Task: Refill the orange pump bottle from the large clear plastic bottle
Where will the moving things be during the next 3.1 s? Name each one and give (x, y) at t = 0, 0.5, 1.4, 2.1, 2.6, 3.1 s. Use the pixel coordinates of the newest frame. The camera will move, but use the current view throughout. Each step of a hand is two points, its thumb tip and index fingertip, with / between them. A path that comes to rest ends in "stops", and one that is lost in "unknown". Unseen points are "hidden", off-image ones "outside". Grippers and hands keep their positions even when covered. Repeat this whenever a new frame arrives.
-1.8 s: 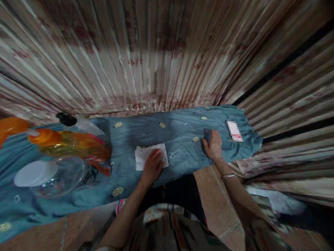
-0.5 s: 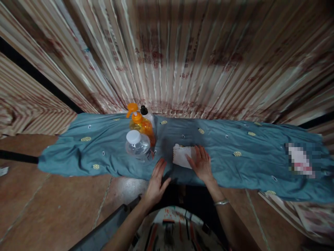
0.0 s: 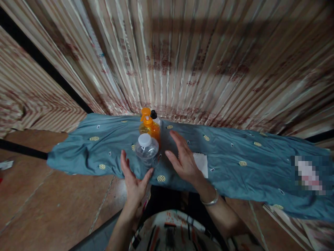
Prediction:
large clear plastic bottle: (148, 151) (143, 149) (142, 148) (141, 154) (141, 152) (142, 149)
white bottle cap: (145, 140) (141, 138) (140, 138) hidden hidden (142, 133)
left hand: (151, 167)/(123, 153) (151, 152)/(130, 140) (151, 153)/(132, 140) (152, 155)/(133, 142) (151, 153)/(135, 142) (154, 154)/(132, 140)
right hand: (165, 151)/(167, 131) (130, 142)/(133, 129) (128, 148)/(136, 137) (132, 141)/(140, 144) unknown

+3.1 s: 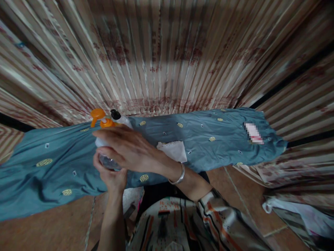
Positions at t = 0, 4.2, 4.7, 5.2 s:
large clear plastic bottle: (111, 159) (117, 148) stops
orange translucent bottle: (115, 126) (167, 145) stops
orange pump head with tube: (102, 119) (174, 129) stops
left hand: (129, 158)/(98, 152) (165, 146)/(160, 140) unknown
right hand: (102, 151)/(94, 142) (163, 139)/(169, 125) (166, 138)/(168, 127) (166, 138)/(166, 129)

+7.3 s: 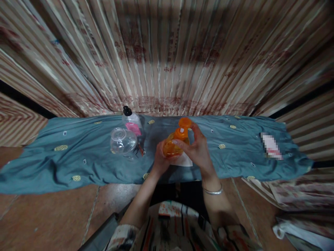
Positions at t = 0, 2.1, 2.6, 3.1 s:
orange translucent bottle: hidden (174, 144) (173, 144) (165, 138)
orange pump head with tube: (183, 128) (203, 128) (200, 136) (201, 136)
right hand: (172, 139)/(178, 125) (202, 131)/(199, 123) (204, 138)/(195, 133) (200, 138)/(195, 128)

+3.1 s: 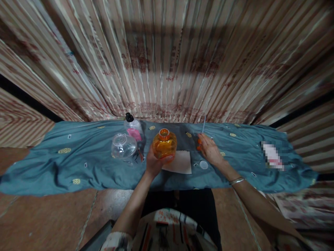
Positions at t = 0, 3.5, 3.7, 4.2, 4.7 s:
orange translucent bottle: (164, 144) hidden (177, 148) (178, 153) (180, 153)
right hand: (200, 145)/(195, 135) (183, 151)/(182, 142) (176, 159)/(180, 144) (172, 162)/(178, 152) (174, 162)/(179, 155)

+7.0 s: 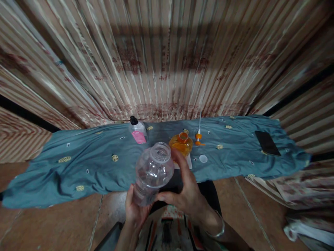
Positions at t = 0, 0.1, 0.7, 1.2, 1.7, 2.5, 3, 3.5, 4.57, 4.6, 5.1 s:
large clear plastic bottle: (152, 172) (152, 172) (147, 166) (144, 165) (144, 165) (145, 163) (142, 159) (145, 156) (147, 155) (146, 155) (148, 158)
left hand: (135, 182)/(145, 177) (132, 182)/(142, 176) (125, 177)/(132, 174) (121, 176)/(126, 169) (121, 178)/(120, 168) (124, 175)/(112, 163) (123, 173)/(106, 159) (127, 168)/(110, 156) (129, 168)/(110, 155) (129, 168)/(110, 155) (138, 180)/(111, 158)
right hand: (153, 195)/(170, 150) (178, 170)/(197, 144) (176, 157)/(182, 143) (172, 156)/(181, 142) (173, 157)/(183, 143) (175, 158)/(186, 142) (175, 155)/(184, 141) (176, 152)/(185, 139) stops

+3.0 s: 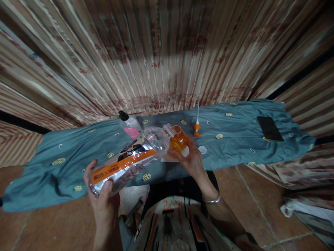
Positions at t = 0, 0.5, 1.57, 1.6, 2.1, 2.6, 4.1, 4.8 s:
large clear plastic bottle: (130, 161) (132, 158) (134, 157) (133, 157) (137, 159) (140, 160) (139, 165) (138, 166)
left hand: (113, 176)/(95, 162) (116, 171)/(98, 159) (119, 170)/(98, 157) (119, 171)/(98, 157) (130, 181)/(101, 160) (136, 186)/(110, 165) (135, 188)/(105, 170) (134, 189)/(109, 174)

